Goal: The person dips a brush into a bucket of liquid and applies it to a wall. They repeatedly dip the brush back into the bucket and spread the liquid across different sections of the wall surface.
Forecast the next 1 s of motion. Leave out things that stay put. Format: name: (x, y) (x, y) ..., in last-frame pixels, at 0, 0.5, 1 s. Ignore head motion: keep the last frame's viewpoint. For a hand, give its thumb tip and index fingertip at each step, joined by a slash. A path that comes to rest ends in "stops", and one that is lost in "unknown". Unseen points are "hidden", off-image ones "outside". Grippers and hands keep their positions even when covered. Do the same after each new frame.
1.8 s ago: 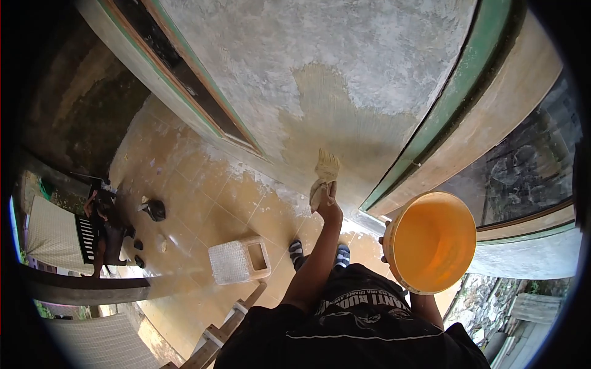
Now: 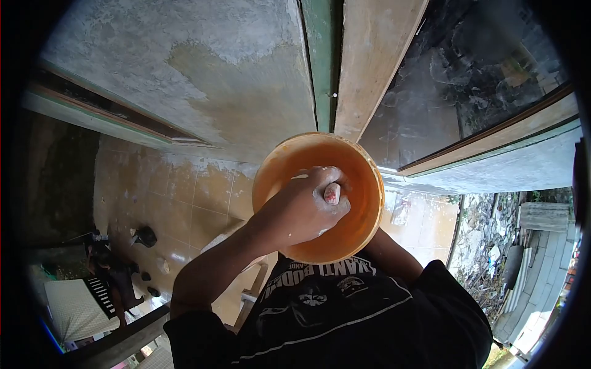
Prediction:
wide paint brush: (331, 195) (256, 192) (209, 182)
left hand: (346, 205)/(339, 183) (198, 183)/(207, 176) (184, 195)/(191, 181)

